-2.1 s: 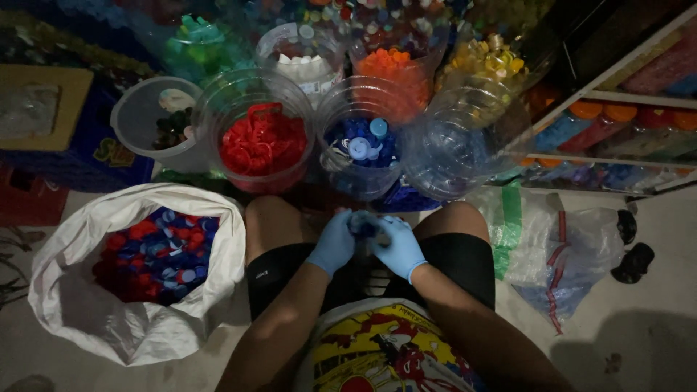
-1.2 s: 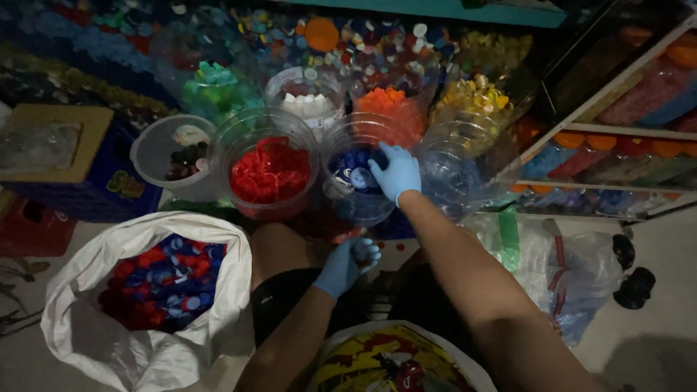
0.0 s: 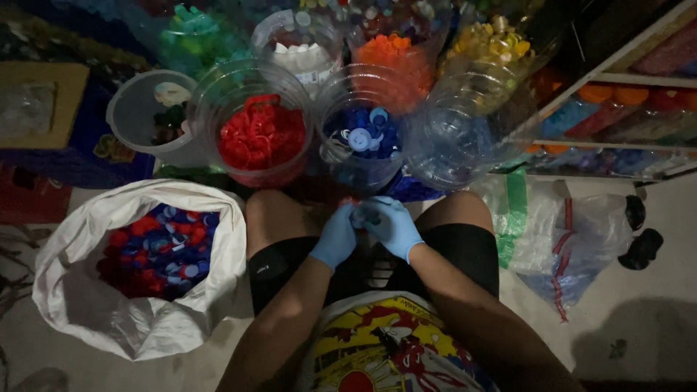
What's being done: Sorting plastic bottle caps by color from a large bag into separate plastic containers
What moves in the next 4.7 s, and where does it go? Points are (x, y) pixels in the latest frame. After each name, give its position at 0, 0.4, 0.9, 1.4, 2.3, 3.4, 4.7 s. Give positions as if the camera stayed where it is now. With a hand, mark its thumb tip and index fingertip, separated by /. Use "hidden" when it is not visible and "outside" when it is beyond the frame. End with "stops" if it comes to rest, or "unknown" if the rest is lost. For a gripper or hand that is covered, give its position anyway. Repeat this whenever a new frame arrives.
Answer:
handful of mixed bottle caps: (365, 217) (365, 220) (364, 221) (367, 219) (364, 223) (365, 222) (361, 230)
right hand: (364, 223)/(362, 204) (362, 229)/(363, 211) (365, 222)/(363, 205) (370, 213)/(369, 209) (318, 34)/(316, 28) (380, 195)/(375, 186) (375, 174)/(378, 152)

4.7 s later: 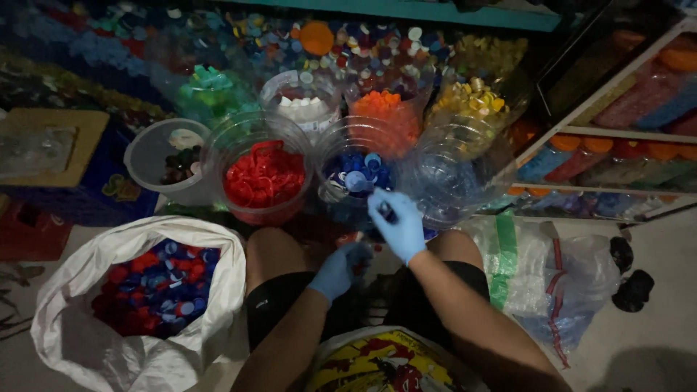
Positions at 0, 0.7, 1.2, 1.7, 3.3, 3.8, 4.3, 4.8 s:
left hand: (362, 244)/(367, 247) (370, 255)/(372, 252) (357, 241)/(363, 243) (353, 238)/(361, 239) (366, 260)/(362, 250) (355, 246)/(360, 248) (359, 235)/(364, 243) (362, 235)/(370, 245)
right hand: (372, 210)/(375, 190) (378, 157)/(384, 140) (374, 270)/(373, 251) (362, 270)/(361, 247) (255, 164)/(254, 148) (304, 191)/(307, 183) (367, 266)/(370, 248) (358, 261)/(360, 248)

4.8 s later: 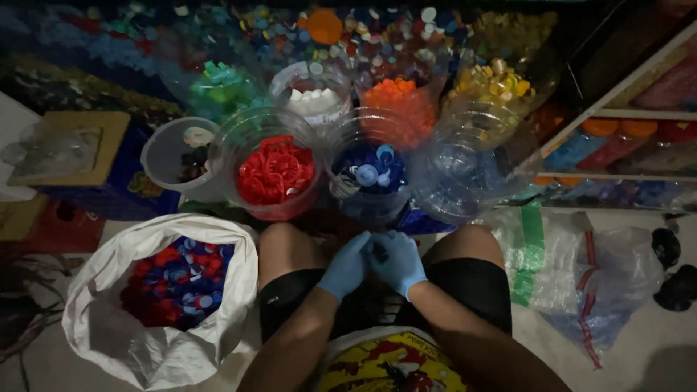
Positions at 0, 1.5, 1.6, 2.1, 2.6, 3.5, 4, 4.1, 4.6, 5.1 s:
handful of mixed bottle caps: (376, 250) (373, 253) (373, 251) (375, 250) (379, 250) (378, 236) hidden hidden hidden hidden
light blue bottle cap: hidden hidden hidden hidden hidden (387, 233) (376, 149) (373, 146) hidden hidden
left hand: (373, 230)/(382, 239) (373, 237)/(379, 236) (371, 234)/(381, 234) (366, 223)/(381, 230) (376, 231)/(380, 240) (364, 233)/(375, 227) (373, 237)/(374, 224) (373, 238)/(375, 225) (367, 233)/(375, 228) (359, 224)/(376, 226)
right hand: (369, 256)/(372, 242) (274, 162)/(274, 143) (274, 159)/(274, 141) (313, 192)/(319, 186) (373, 260)/(375, 244) (377, 238)/(378, 223) (375, 158)/(379, 140) (376, 154)/(382, 135) (390, 218)/(390, 207) (367, 259)/(370, 242)

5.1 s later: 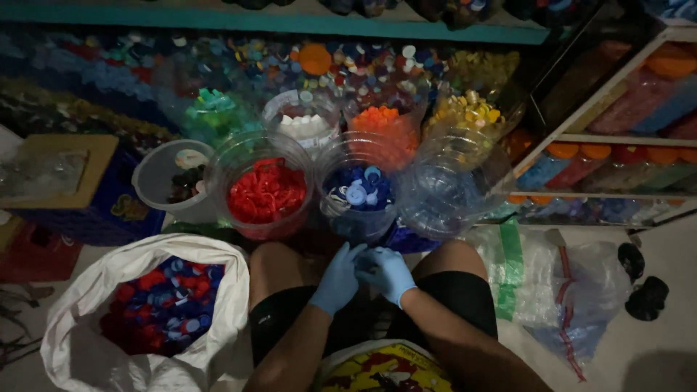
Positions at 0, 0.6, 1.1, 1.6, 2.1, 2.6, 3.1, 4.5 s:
blue bottle cap: (368, 265) (371, 260) (369, 181) hidden hidden hidden hidden hidden
left hand: (348, 242)/(364, 244) (356, 258)/(367, 244) (349, 243)/(362, 245) (350, 241)/(361, 244) (340, 247)/(350, 258) (250, 257)/(250, 242) (225, 310)/(215, 293) (206, 248)/(189, 238)
right hand: (357, 276)/(359, 259) (362, 268)/(367, 256) (360, 184)/(362, 168) (366, 164)/(370, 150) (382, 267)/(375, 257) (362, 266)/(356, 261) (359, 264)/(358, 261) (364, 267)/(361, 268)

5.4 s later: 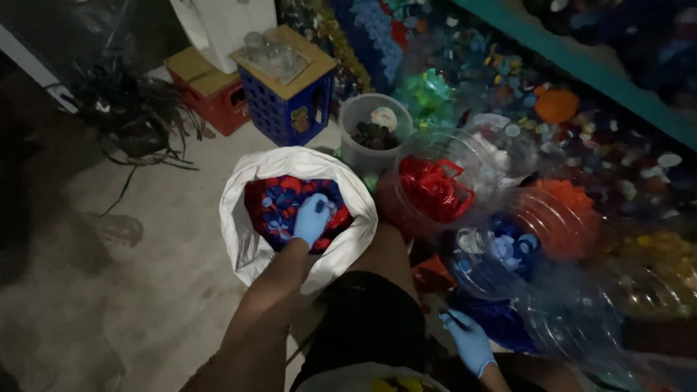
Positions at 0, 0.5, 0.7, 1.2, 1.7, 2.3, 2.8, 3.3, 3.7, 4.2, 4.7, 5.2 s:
handful of red and blue bottle caps: (323, 207) (363, 236) (435, 303) (462, 332) (470, 335) (470, 330) (467, 329) (467, 327) (459, 327) (462, 327) (469, 330) (459, 329)
dark blue bottle cap: hidden hidden hidden hidden (485, 338) (552, 268) (565, 266) hidden hidden hidden hidden hidden
dark blue bottle cap: hidden hidden hidden hidden hidden hidden hidden hidden hidden (481, 334) (543, 331) hidden
left hand: (326, 208)/(327, 204) (362, 223)/(366, 215) (438, 300)/(453, 291) (471, 323)/(481, 319) (488, 318)/(487, 322) (492, 314)/(487, 309) (492, 316)/(486, 308) (482, 308)/(485, 310) (478, 309)/(477, 310) (481, 312)/(479, 311) (487, 315)/(491, 318) (488, 317)/(483, 311)
right hand: (448, 319)/(446, 315) (455, 318)/(449, 309) (471, 322)/(479, 303) (473, 324)/(477, 320) (467, 326)/(473, 321) (545, 263)/(556, 250) (554, 261)/(571, 247) (478, 343)/(489, 331) (464, 327)/(473, 317) (467, 331)/(474, 321) (527, 311)/(542, 309) (532, 251)/(564, 237)

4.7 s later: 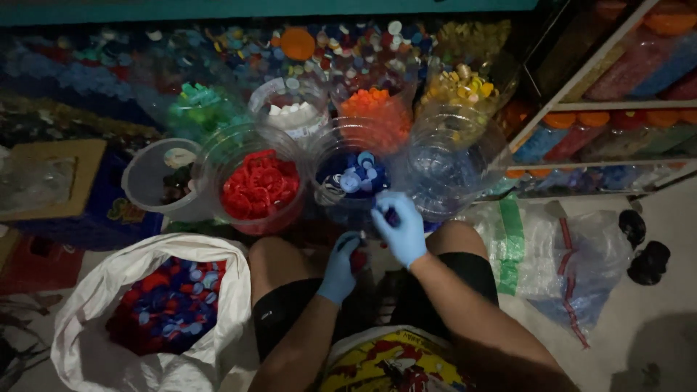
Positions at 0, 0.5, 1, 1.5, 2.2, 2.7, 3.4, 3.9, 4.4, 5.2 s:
red bottle cap: hidden hidden hidden hidden hidden (302, 218) (249, 176) hidden hidden hidden
right hand: (372, 212)/(377, 202) (352, 164)/(361, 136) (374, 231)/(375, 216) (357, 268)/(356, 249) (356, 261)/(359, 248) (300, 227)/(309, 215) (244, 180)/(247, 168) (286, 218)/(282, 200) (358, 262)/(358, 242) (360, 258)/(358, 242)

